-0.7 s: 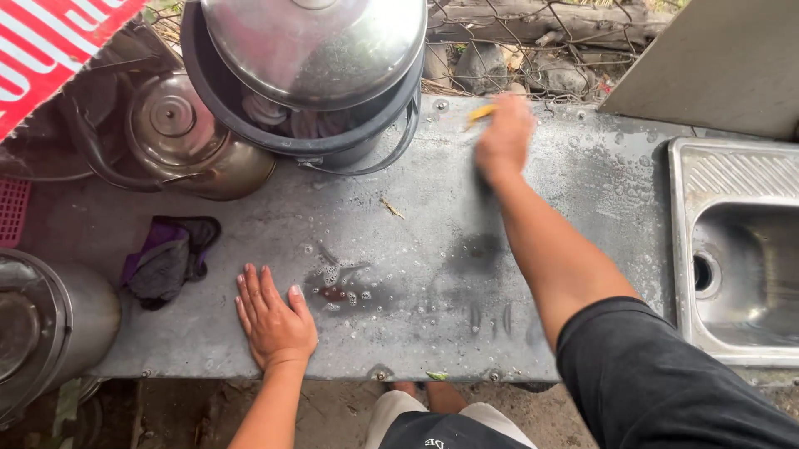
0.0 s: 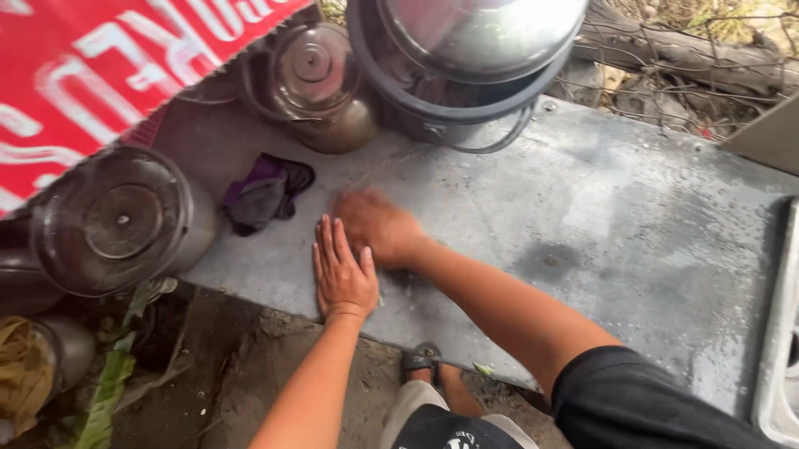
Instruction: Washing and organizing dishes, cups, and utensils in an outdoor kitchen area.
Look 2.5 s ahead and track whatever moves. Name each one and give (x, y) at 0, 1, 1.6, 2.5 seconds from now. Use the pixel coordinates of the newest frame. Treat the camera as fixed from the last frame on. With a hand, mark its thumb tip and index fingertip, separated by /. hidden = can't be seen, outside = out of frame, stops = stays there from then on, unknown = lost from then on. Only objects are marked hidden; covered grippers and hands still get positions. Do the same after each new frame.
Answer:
yellow cleaning cloth: hidden (661, 274) (676, 339) outside
left hand: (368, 248)/(334, 219) (391, 250)/(353, 215) (412, 247)/(373, 216) (794, 383)/(767, 330)
right hand: (363, 220)/(352, 194) (643, 291)/(678, 269) (671, 366)/(700, 337) outside

